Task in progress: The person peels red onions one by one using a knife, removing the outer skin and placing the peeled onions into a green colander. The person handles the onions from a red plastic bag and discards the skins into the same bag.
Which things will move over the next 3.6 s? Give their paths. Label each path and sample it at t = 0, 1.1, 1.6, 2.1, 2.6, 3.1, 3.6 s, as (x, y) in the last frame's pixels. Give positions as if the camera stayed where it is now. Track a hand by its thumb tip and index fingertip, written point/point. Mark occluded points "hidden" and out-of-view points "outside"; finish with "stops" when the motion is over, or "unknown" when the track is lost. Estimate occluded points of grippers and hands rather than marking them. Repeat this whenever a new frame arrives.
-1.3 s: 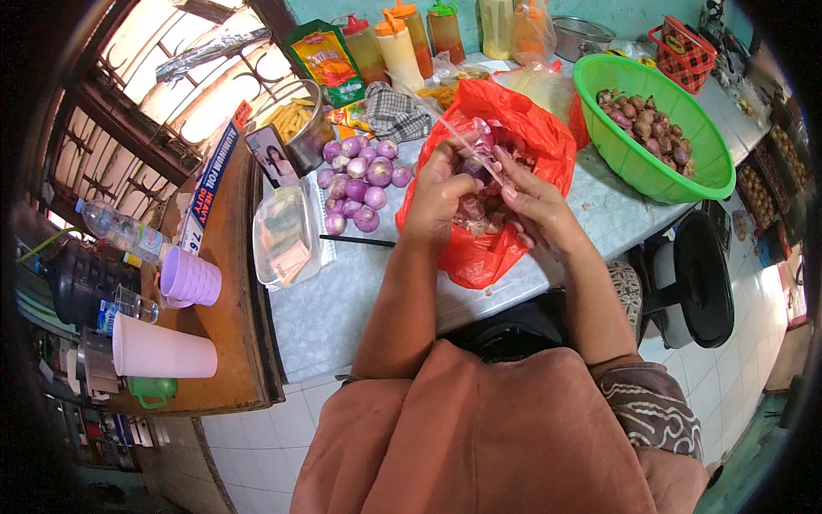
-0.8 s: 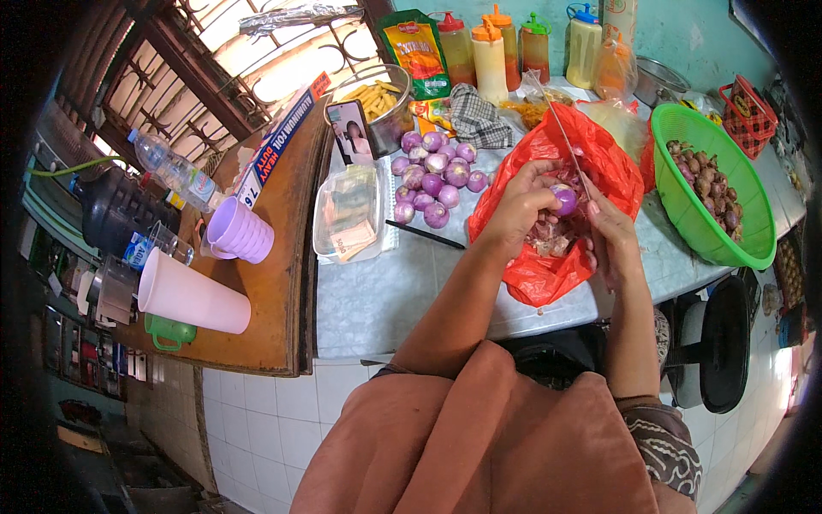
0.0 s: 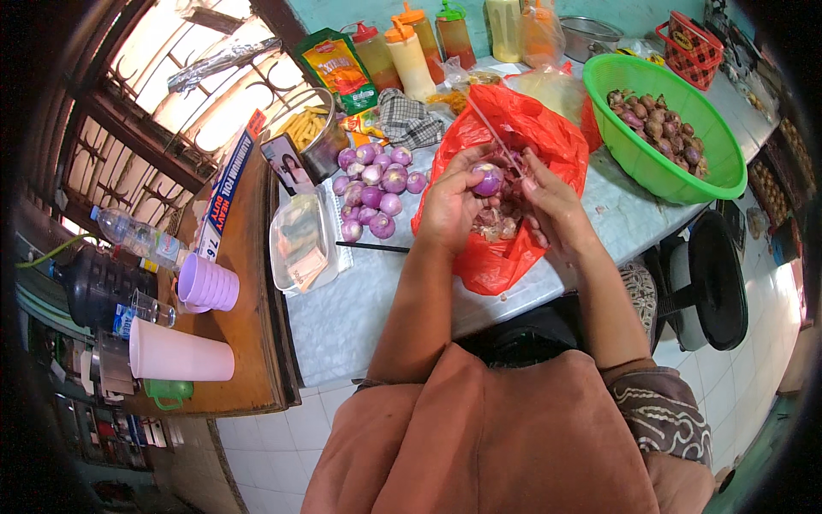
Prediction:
pink kitchen knife: (512, 161) (478, 166) (507, 160) (487, 169) (494, 166) (495, 169) (499, 162)
right hand: (526, 182)/(528, 157) (500, 202)/(499, 168) (522, 180)/(503, 161) (501, 193)/(495, 161) (511, 194)/(499, 170) (511, 193)/(498, 170) (517, 185)/(505, 165)

